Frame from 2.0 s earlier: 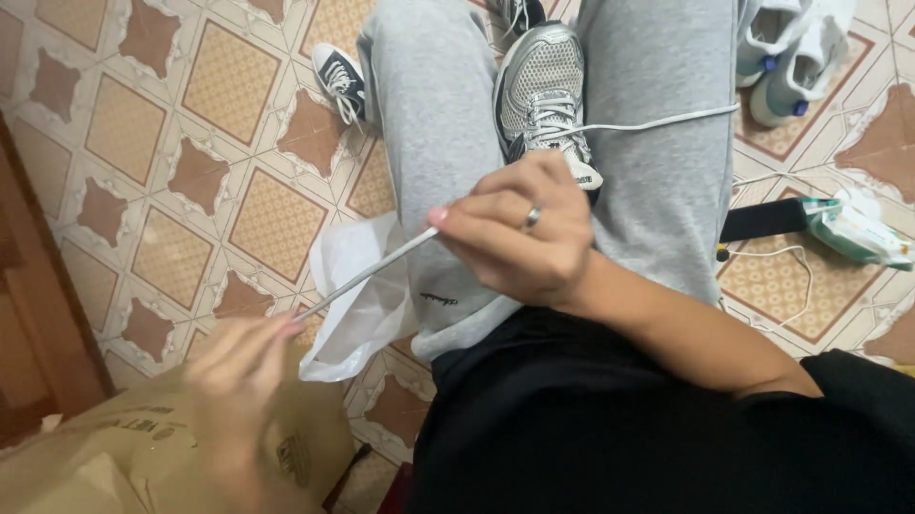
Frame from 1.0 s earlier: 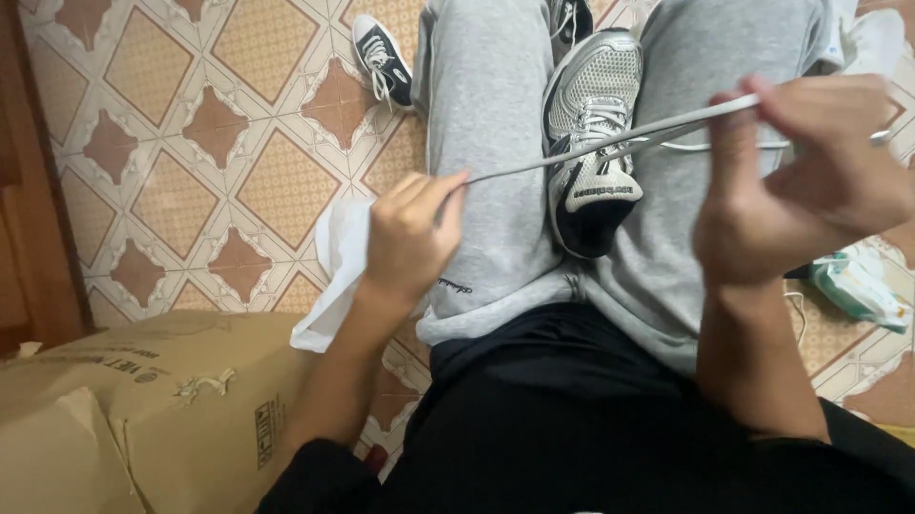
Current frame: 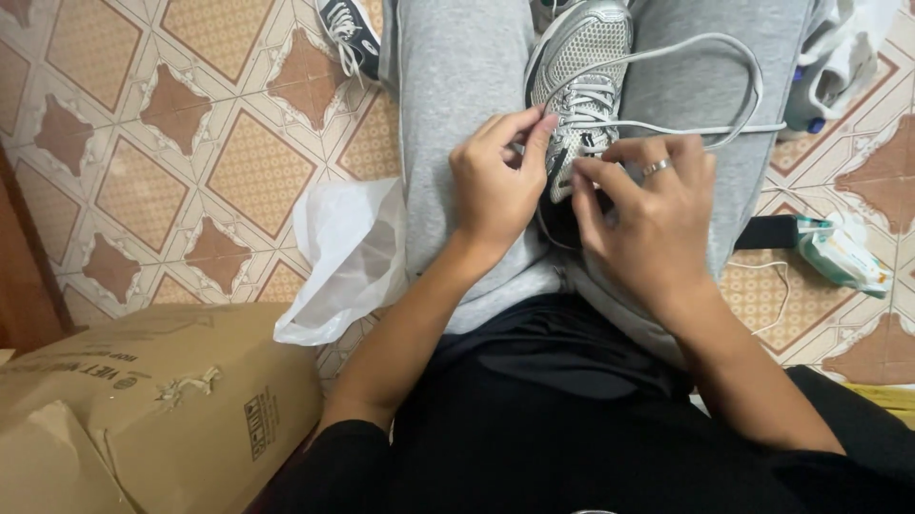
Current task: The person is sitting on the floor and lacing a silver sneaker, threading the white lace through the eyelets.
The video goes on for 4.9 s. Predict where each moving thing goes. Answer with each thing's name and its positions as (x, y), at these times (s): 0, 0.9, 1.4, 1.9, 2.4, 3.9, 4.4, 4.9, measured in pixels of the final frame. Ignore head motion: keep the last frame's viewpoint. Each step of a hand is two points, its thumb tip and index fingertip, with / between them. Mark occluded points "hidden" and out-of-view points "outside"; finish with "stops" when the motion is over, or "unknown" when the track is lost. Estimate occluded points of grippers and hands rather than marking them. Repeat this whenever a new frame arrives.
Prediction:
white shoelace: (701, 40) (710, 19) (719, 11) (667, 122) (613, 195) (596, 195) (566, 148) (580, 134)
left hand: (554, 114)/(546, 106) (557, 125)/(557, 119) (561, 116)/(560, 127) (554, 115)/(556, 119) (565, 122)/(562, 126) (572, 131)/(558, 101) (547, 157)/(554, 136) (553, 133)/(545, 132)
right hand: (581, 169)/(579, 167) (570, 129)/(577, 135) (583, 134)/(583, 150) (623, 182)/(625, 202) (684, 262)/(689, 281) (650, 285)/(669, 256) (581, 172)/(587, 173) (586, 170)/(606, 183)

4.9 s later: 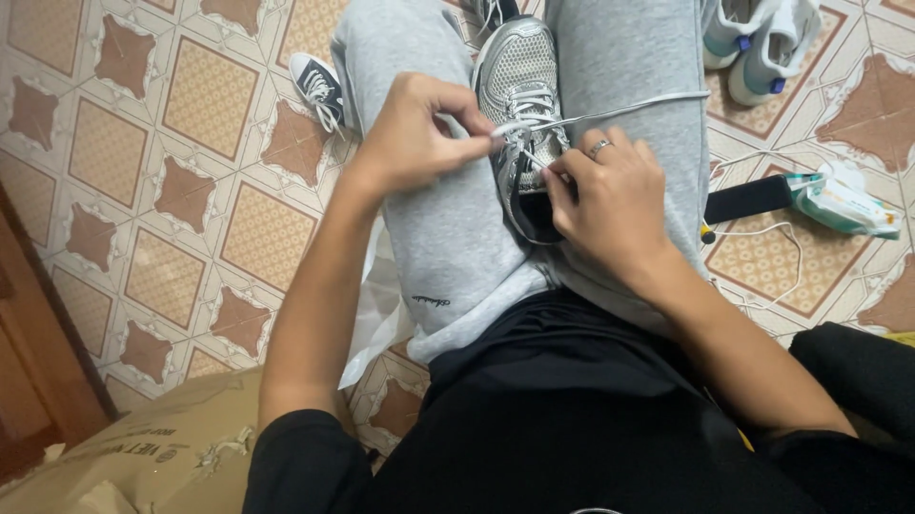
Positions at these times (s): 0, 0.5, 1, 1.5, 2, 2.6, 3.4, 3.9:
white shoelace: (526, 140) (536, 170) (540, 175) (542, 184) (538, 180) (548, 184) (556, 206) (575, 213)
left hand: (499, 143)/(491, 144) (497, 126)/(490, 132) (513, 128)/(500, 144) (528, 126)/(505, 144) (502, 161)/(514, 150) (495, 135)/(507, 131) (512, 156)/(510, 142) (532, 165)/(530, 157)
right hand: (543, 171)/(564, 178) (558, 205)/(568, 211) (565, 213)/(578, 218) (568, 231)/(584, 238) (560, 225)/(574, 239) (580, 232)/(591, 238) (595, 275)/(609, 283) (618, 279)/(640, 298)

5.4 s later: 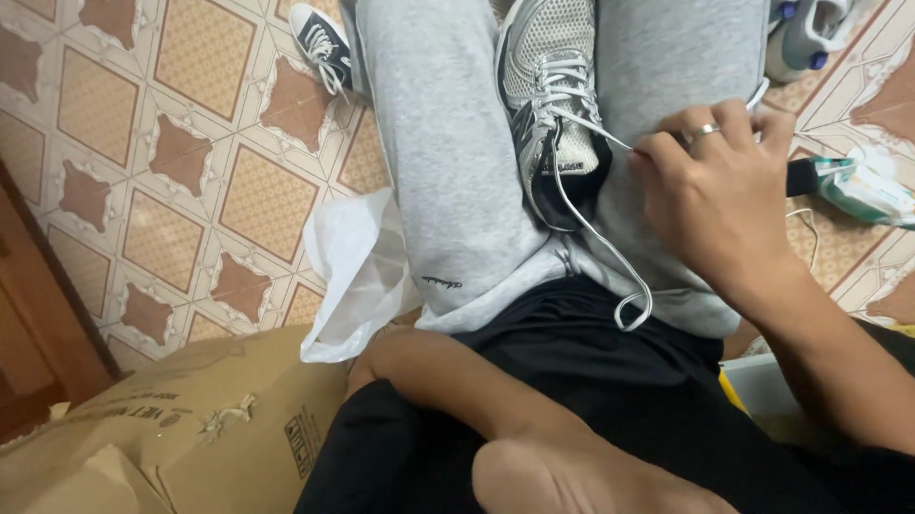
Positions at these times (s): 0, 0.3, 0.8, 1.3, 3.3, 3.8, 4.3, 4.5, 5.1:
white shoelace: (600, 133) (601, 133) (603, 132) (601, 137) hidden hidden (521, 259) (463, 207) (330, 68)
left hand: (758, 340)/(804, 324) (663, 334)/(706, 326) (571, 372)/(630, 381) unknown
right hand: (632, 144)/(650, 152) (643, 157)/(658, 161) (657, 162)/(657, 163) (646, 168)/(652, 168) (581, 185)/(574, 161) (575, 153)/(571, 157) (588, 154)/(592, 159) stops

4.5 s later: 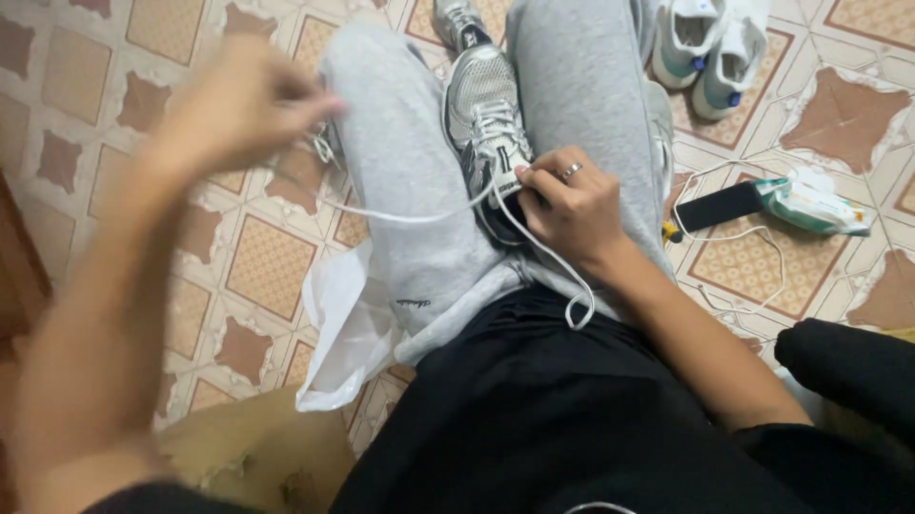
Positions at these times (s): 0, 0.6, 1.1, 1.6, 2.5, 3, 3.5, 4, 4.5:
white shoelace: (422, 218) (323, 131) (393, 212) (435, 213) (478, 230) (470, 221) (475, 220) stops
left hand: (345, 105)/(318, 127) outside/(24, 33) (211, 76)/(227, 97) (397, 157)/(395, 157) (494, 148)/(490, 161) (474, 146)/(461, 145) (490, 150)/(472, 139) (477, 145)/(474, 158) (495, 150)/(492, 159)
right hand: (522, 177)/(527, 183) (523, 174)/(526, 179) (524, 173)/(525, 175) (524, 176)/(529, 180) (526, 170)/(526, 173) (525, 166)/(527, 173) (524, 166)/(527, 172) (528, 171)/(525, 168) (515, 159)/(513, 152)

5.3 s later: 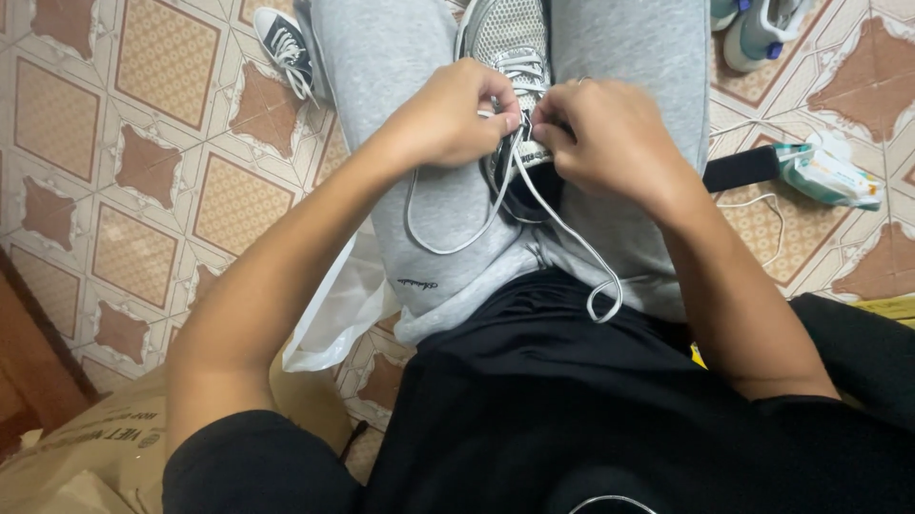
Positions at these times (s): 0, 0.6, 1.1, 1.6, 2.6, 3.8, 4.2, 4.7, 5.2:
white shoelace: (500, 197) (540, 137) (558, 133) (536, 142) (634, 139) (676, 130) (672, 133) (664, 138) (615, 128)
left hand: (520, 118)/(514, 131) (476, 144)/(465, 166) (477, 176)/(474, 180) (505, 172)/(501, 175) (538, 147)/(527, 144) (485, 98)/(512, 104) (511, 108)/(509, 109) (521, 110)/(509, 133) (509, 105)/(501, 133)
right hand: (541, 130)/(545, 135) (634, 152)/(631, 150) (705, 167)/(698, 169) (579, 140)/(588, 140) (809, 146)/(812, 155) unknown

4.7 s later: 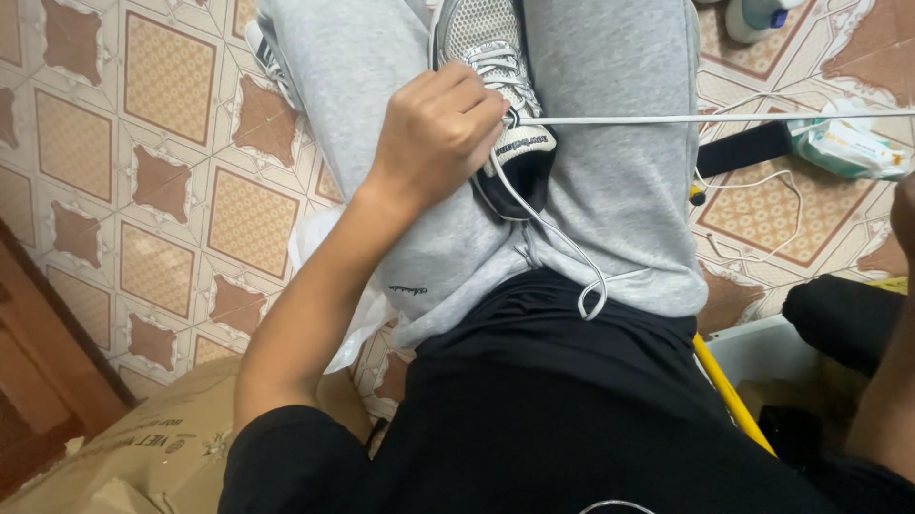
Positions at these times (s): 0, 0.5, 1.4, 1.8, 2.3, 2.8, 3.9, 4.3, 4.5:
white shoelace: (643, 119) (593, 112) (538, 107) (544, 107) (557, 117) (605, 90) (680, 48) (624, 77) (623, 83)
left hand: (495, 101)/(484, 125) (484, 96)/(477, 125) (479, 108)/(501, 89) (481, 103)/(500, 89) (488, 113)/(501, 88) (485, 101)/(485, 108) (532, 65)/(536, 69) (515, 59)/(512, 65) (511, 61)/(508, 63)

